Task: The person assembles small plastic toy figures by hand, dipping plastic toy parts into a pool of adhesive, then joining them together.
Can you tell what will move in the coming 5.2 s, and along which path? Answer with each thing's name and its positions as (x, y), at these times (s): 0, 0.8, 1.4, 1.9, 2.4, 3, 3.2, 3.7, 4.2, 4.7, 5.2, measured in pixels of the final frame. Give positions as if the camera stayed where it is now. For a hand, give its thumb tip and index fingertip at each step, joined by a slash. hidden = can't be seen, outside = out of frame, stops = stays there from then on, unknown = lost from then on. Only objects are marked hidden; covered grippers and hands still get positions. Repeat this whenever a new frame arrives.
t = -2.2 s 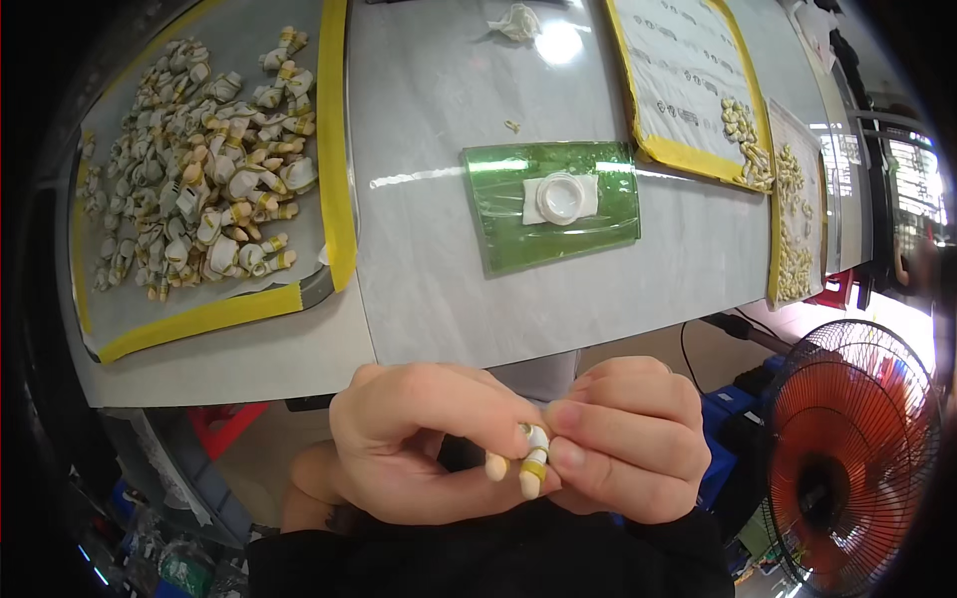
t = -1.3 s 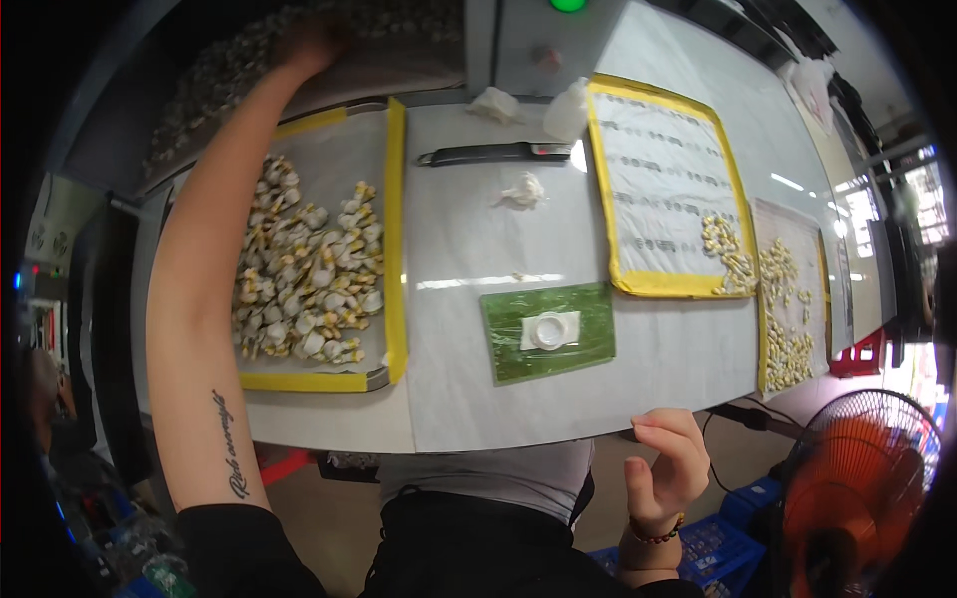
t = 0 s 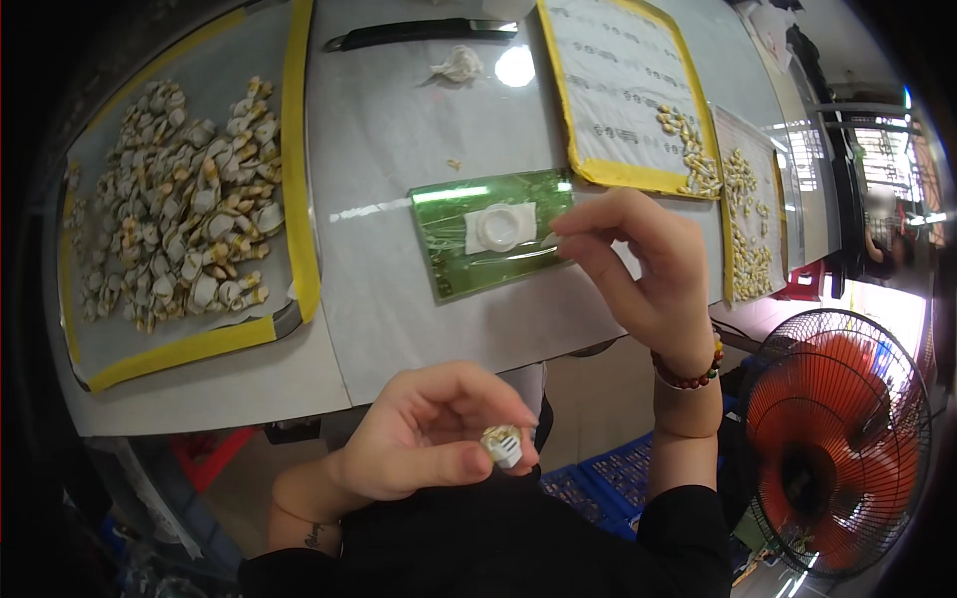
white and gold toy figure body: (502, 446) (491, 441) (499, 459) (509, 446) (483, 431) (463, 434) (445, 434) (429, 413) (456, 408) (468, 417) (497, 454)
small white and gold toy arm: (550, 239) (532, 406) (506, 442) (508, 426) (468, 412) (467, 417) (447, 421) (431, 396) (464, 391) (487, 416) (523, 474)
small white and gold toy arm: hidden hidden hidden hidden hidden (596, 259) (548, 237) (502, 242) (499, 400) (503, 407) (518, 441)
left hand: (478, 466)/(523, 417) (455, 433)/(505, 422) (476, 448)/(503, 450) (496, 449)/(525, 437) (445, 439)/(515, 413) (431, 437)/(490, 413) (409, 442)/(469, 411) (388, 426)/(455, 384) (414, 428)/(470, 379) (446, 449)/(471, 375) (511, 470)/(504, 426)
right hand: (574, 243)/(567, 228) (530, 411)/(560, 386) (504, 436)/(531, 432) (737, 249)/(751, 204) (739, 201)/(742, 198) (624, 250)/(613, 212) (566, 243)/(542, 215) (548, 244)/(520, 230) (505, 404)/(531, 391) (508, 417)/(518, 402) (512, 445)/(539, 431)

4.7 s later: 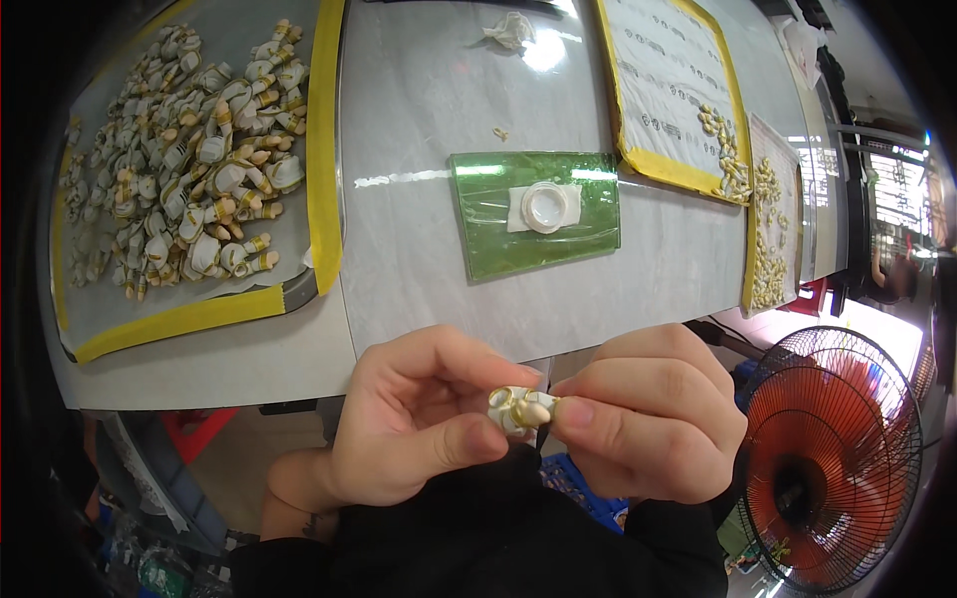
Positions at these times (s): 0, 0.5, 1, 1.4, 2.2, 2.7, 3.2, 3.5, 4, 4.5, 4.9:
white and gold toy figure body: (511, 411) (536, 452) (529, 435) (528, 416) (486, 433) hidden hidden hidden hidden hidden hidden
small white and gold toy arm: (532, 411) (563, 474) (553, 457) (496, 428) (456, 459) hidden hidden hidden hidden hidden hidden
small white and gold toy arm: (549, 402) (560, 439) (549, 418) (532, 432) (490, 455) hidden hidden hidden hidden hidden hidden
white and gold toy figure body: hidden hidden hidden hidden hidden hidden hidden (438, 579) (521, 436) (501, 441) (501, 452)
small white and gold toy arm: hidden hidden hidden hidden hidden hidden hidden hidden (667, 123) (652, 115) (640, 266)
left hand: (486, 446)/(515, 365) (544, 467)/(551, 423) (535, 457)/(529, 397) (515, 457)/(500, 382) (490, 483)/(435, 421) unknown
right hand: (548, 412)/(571, 398) (551, 442)/(585, 429) (546, 437)/(572, 416) (519, 431)/(556, 404) (509, 435)/(529, 422) (687, 370)/(711, 326) (764, 195)/(767, 178) (716, 131)/(716, 122) (683, 133)/(688, 127) (663, 132)/(653, 94) (643, 275)/(644, 256)

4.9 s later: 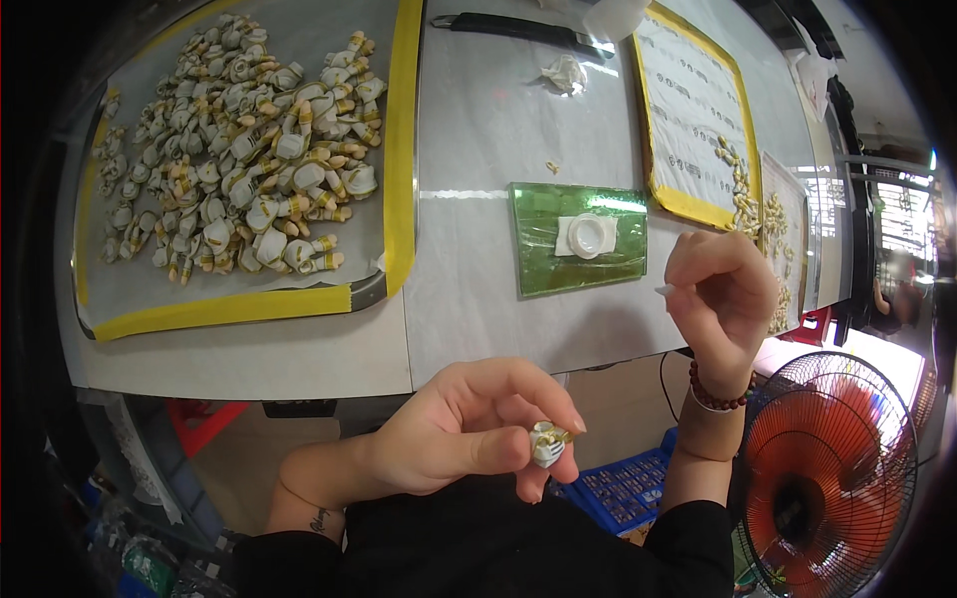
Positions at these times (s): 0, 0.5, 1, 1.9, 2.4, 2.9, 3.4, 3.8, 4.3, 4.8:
white and gold toy figure body: (549, 444) (540, 437) (543, 429) (557, 444) (559, 440) (558, 429) (534, 436) (491, 431) (534, 436) (529, 412)
small white and gold toy arm: (664, 290) (612, 254) (597, 243) (574, 434) (569, 428) (566, 409) (541, 418) (485, 416) (538, 429) (536, 409)
small white and gold toy arm: hidden hidden hidden hidden hidden hidden hidden (771, 238) (637, 259) (604, 255)
left hand: (515, 443)/(570, 424) (508, 432)/(553, 414) (513, 419)/(555, 411) (541, 431)/(559, 432) (539, 427)/(571, 425) (538, 413)/(589, 414) (501, 437)/(574, 410) (460, 432)/(529, 412) (488, 435)/(549, 411) (494, 423)/(552, 381)
right hand: (665, 298)/(668, 282) (644, 265)/(638, 252) (622, 266)/(624, 257) (575, 433)/(602, 423) (573, 441)/(598, 415) (783, 266)/(784, 250) (780, 281)/(782, 284) (784, 247)/(785, 242) (663, 267)/(661, 252) (624, 279)/(625, 261)

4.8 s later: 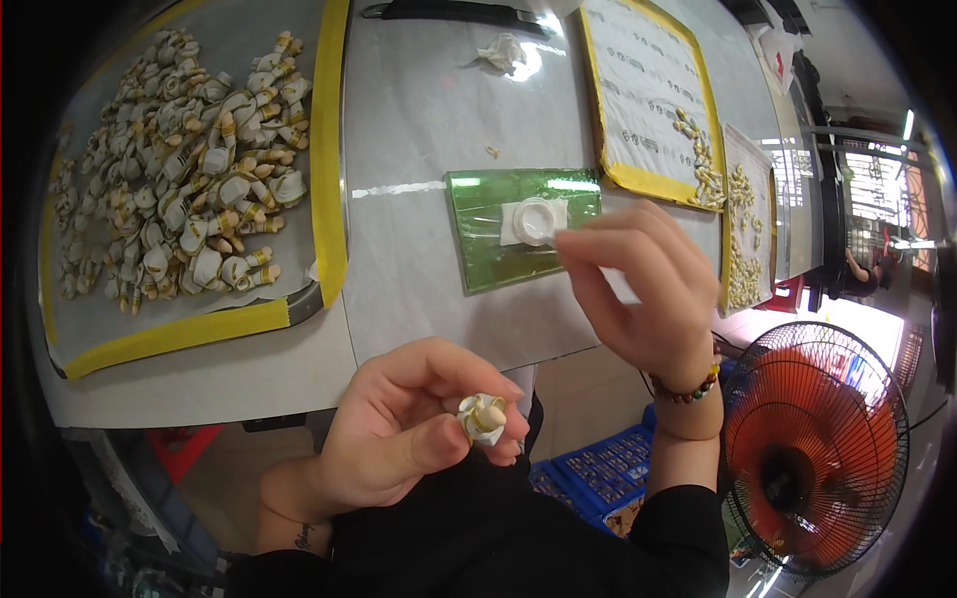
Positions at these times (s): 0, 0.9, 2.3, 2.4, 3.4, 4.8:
white and gold toy figure body: (481, 420) (507, 418) (538, 469) (535, 466) (540, 462) hidden
small white and gold toy arm: (489, 416) (527, 427) (554, 492) (553, 490) (518, 489) hidden
small white and gold toy arm: (556, 242) (538, 410) (554, 461) (553, 458) (547, 482) hidden
left hand: (443, 436)/(506, 383) (481, 441)/(501, 388) (528, 469)/(543, 441) (528, 470)/(542, 440) (539, 497)/(537, 459) unknown
right hand: (581, 265)/(579, 247) (541, 411)/(562, 408) (542, 467)/(572, 452) (541, 467)/(570, 452) (526, 462)/(563, 453) (602, 394)/(626, 366)

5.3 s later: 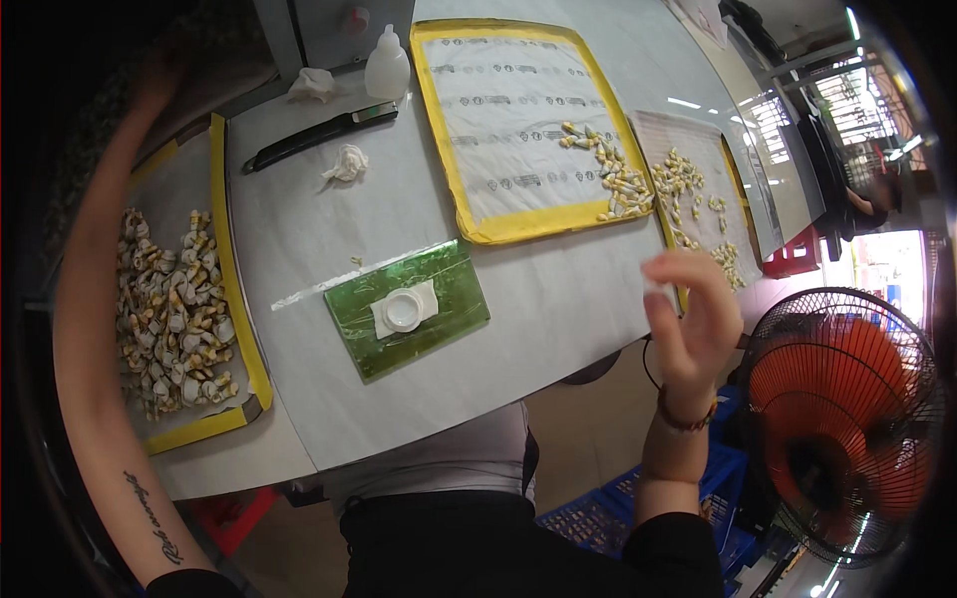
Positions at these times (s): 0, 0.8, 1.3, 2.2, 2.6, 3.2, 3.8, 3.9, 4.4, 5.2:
white and gold toy figure body: hidden hidden (435, 501) (398, 493) (406, 491) (418, 494) (411, 488) (425, 492) (389, 487) (362, 505)
small white and gold toy arm: hidden (580, 198) (456, 301) (448, 367) (415, 485) (423, 484) (431, 501) (447, 508) (390, 486) (355, 512)
left hand: (186, 50)/(183, 42) (366, 549)/(372, 514) (427, 519)/(458, 481) (355, 494)/(426, 479) (369, 494)/(423, 483) (394, 487)/(411, 493) (407, 518)/(420, 467) (422, 522)/(436, 462) (359, 488)/(431, 473) (329, 529)/(397, 484)
right hand: (651, 292)/(656, 273) (582, 205)/(585, 196) (478, 300)/(448, 280) (453, 373)/(439, 364) (426, 474)/(415, 470) (434, 482)/(431, 477) (460, 488)/(458, 450) (566, 409)/(604, 357) (712, 232)/(712, 211) (699, 231)/(690, 218)

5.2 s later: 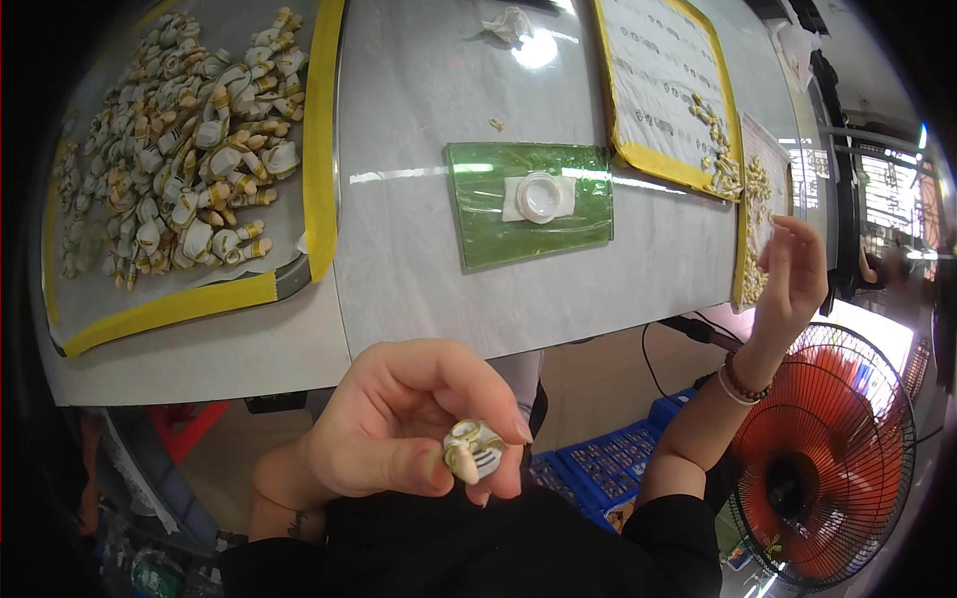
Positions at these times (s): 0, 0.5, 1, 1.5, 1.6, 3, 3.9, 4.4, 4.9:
white and gold toy figure body: (476, 450) (456, 443) (475, 421) (491, 430) (492, 432) (522, 456) (519, 411) (515, 416) (498, 407)
small white and gold toy arm: (462, 460) (446, 451) (479, 402) (511, 412) (512, 412) (544, 473) (536, 411) (539, 399) (527, 372)
small white and gold toy arm: hidden (580, 209) (545, 209) (537, 407) (537, 410) (544, 441) (599, 426) (572, 418) (605, 376)
left hand: (430, 491)/(516, 419) (398, 483)/(498, 410) (440, 452)/(488, 394) (445, 452)/(506, 398) (444, 454)/(507, 403) (513, 454)/(514, 418) (492, 443)/(536, 380) (496, 427)/(511, 389) (456, 389)/(494, 395)
right hand: (779, 235)/(774, 221) (604, 221)/(600, 206) (581, 218)/(574, 209) (530, 420)/(568, 405) (523, 417)/(550, 405) (523, 444)/(565, 437) (578, 435)/(614, 420) (549, 413)/(585, 411) (605, 376)/(632, 380)

